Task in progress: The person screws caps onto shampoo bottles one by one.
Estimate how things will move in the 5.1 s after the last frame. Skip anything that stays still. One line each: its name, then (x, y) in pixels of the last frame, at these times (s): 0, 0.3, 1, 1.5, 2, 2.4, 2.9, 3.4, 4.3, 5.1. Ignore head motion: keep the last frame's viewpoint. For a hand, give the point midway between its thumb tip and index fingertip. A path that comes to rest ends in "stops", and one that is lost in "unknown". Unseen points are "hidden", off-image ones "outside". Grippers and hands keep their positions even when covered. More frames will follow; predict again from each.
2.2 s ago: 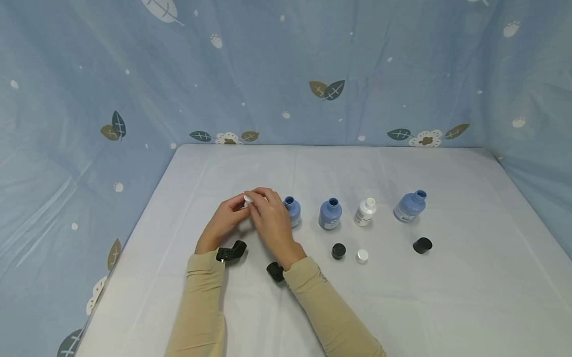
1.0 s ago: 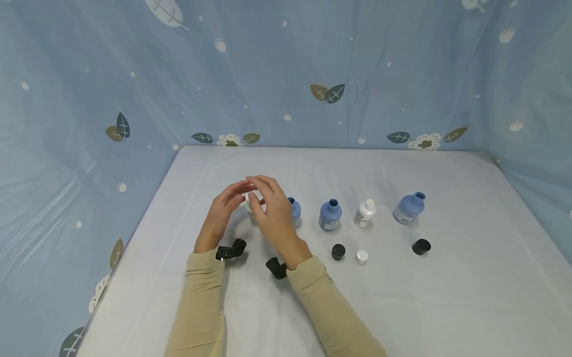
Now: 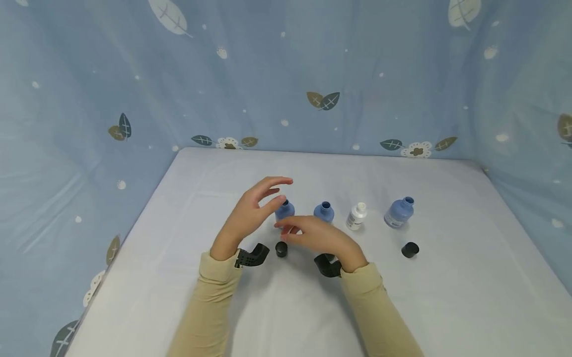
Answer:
black bottle cap: (282, 249) (282, 249) (283, 248) (283, 246) (285, 245) (284, 244) (285, 237) (287, 223) (294, 201) (291, 204)
left hand: (284, 189) (290, 191) (290, 202) (292, 204) (291, 208) stops
right hand: (277, 234) (280, 238) (277, 253) (279, 251) (281, 243) (278, 243) (280, 234) (282, 218) (289, 200) (286, 204)

